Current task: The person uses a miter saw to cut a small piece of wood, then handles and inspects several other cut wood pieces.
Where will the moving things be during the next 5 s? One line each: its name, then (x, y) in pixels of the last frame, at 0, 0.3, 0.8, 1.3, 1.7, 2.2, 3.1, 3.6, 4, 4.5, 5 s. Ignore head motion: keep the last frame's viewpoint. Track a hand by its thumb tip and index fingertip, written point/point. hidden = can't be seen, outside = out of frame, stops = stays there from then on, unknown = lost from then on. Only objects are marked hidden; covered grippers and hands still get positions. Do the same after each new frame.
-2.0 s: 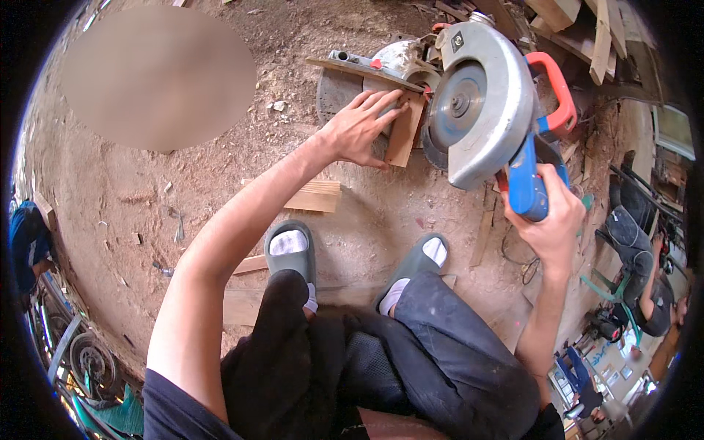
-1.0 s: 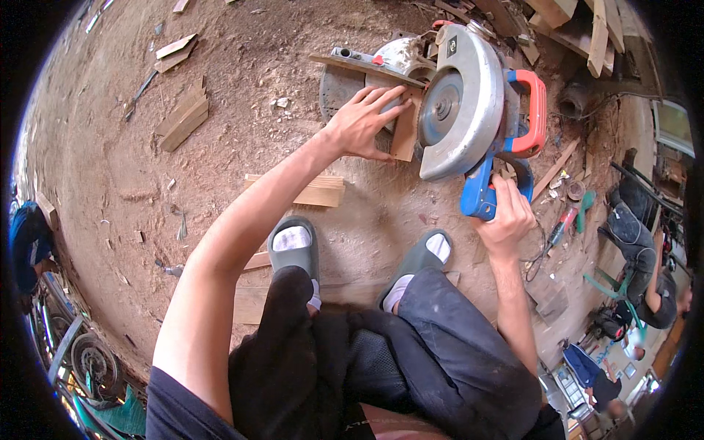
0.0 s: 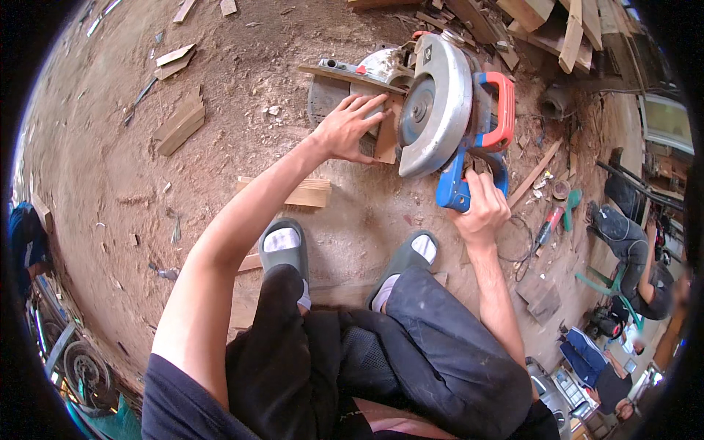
left hand: (374, 160)/(390, 112) (374, 160)/(389, 112) (371, 161)/(381, 118) (371, 162)/(384, 120) (371, 161)/(384, 122) (372, 163)/(384, 123) (369, 167)/(375, 131) stops
right hand: (444, 192)/(467, 170) (440, 193)/(467, 170) (446, 194)/(470, 172) (458, 196)/(471, 172) (458, 197)/(472, 173) (446, 193)/(470, 178) (444, 194)/(466, 181) (447, 193)/(466, 183) (442, 193)/(464, 183) (441, 193)/(461, 182) (456, 192)/(462, 180)

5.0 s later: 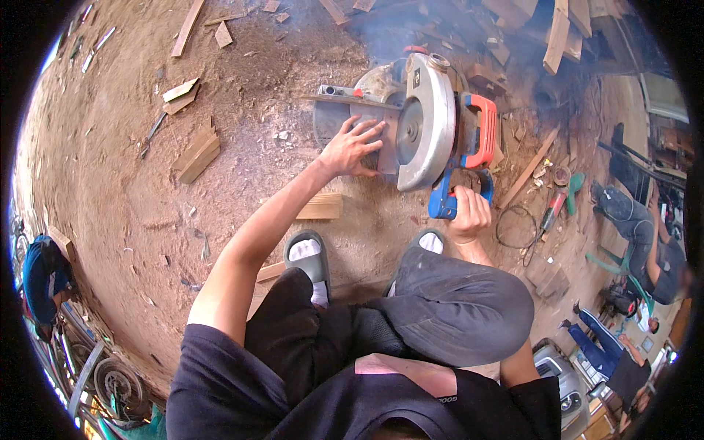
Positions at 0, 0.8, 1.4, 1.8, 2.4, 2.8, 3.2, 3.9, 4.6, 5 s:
left hand: (373, 174)/(376, 146) (376, 173)/(377, 147) (374, 172)/(375, 147) (377, 172)/(378, 147) (375, 171)/(376, 148) (378, 171)/(378, 147) (373, 170)/(370, 141) (372, 172)/(361, 157) stops

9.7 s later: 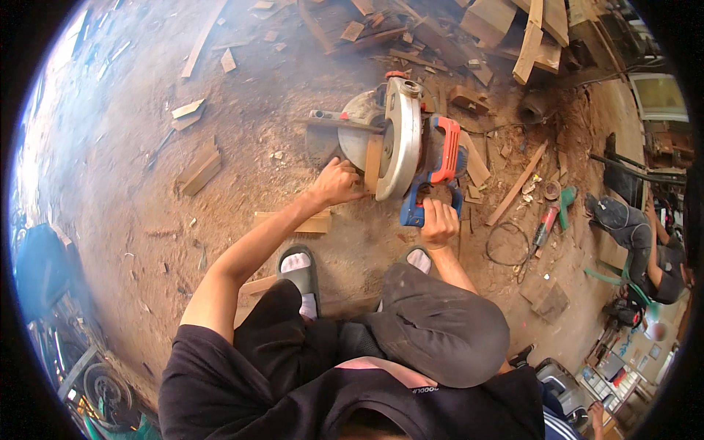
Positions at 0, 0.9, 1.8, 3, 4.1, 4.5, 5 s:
small reddish-brown wood piece: (373, 164) (375, 180) (396, 235) (390, 224) (388, 203) (388, 213) (401, 215)
miter saw head with silver guard and blue handle: (416, 147) (436, 119) (438, 125) stops
left hand: (367, 196)/(355, 184) (364, 207)/(358, 207) (366, 240)/(367, 232) (372, 193)/(371, 198) (385, 218)/(380, 214) (382, 226)/(374, 218) (377, 214)/(377, 210)
right hand: (426, 207)/(427, 197) (465, 158)/(481, 134) (449, 215)/(448, 212) (412, 238)/(411, 234) (395, 232)/(394, 226) (396, 225)/(394, 222) (402, 222)/(403, 217)

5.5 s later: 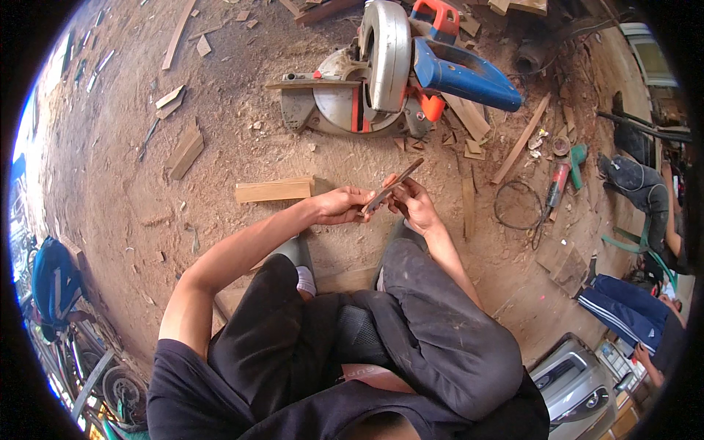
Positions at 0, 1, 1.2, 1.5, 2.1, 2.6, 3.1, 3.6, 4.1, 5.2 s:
small reddish-brown wood piece: (393, 185) (357, 127) (358, 122) stops
miter saw head with silver guard and blue handle: (408, 60) (408, 60) (408, 60) (408, 55) (412, 59) (416, 69) (410, 90) stops
left hand: (371, 191)/(380, 203) (355, 155)/(343, 135) (356, 155)/(343, 120) (354, 152)/(347, 112) (361, 155)/(350, 118) (357, 153)/(350, 114) (359, 154)/(354, 114) (356, 155)/(349, 120) stops
right hand: (397, 185)/(388, 179) (500, 146)/(491, 136) (520, 142)/(517, 124) (442, 109)/(455, 54) (434, 116)/(456, 83) (434, 124)/(454, 92) (409, 165)/(436, 134) (413, 163)/(431, 132) stops

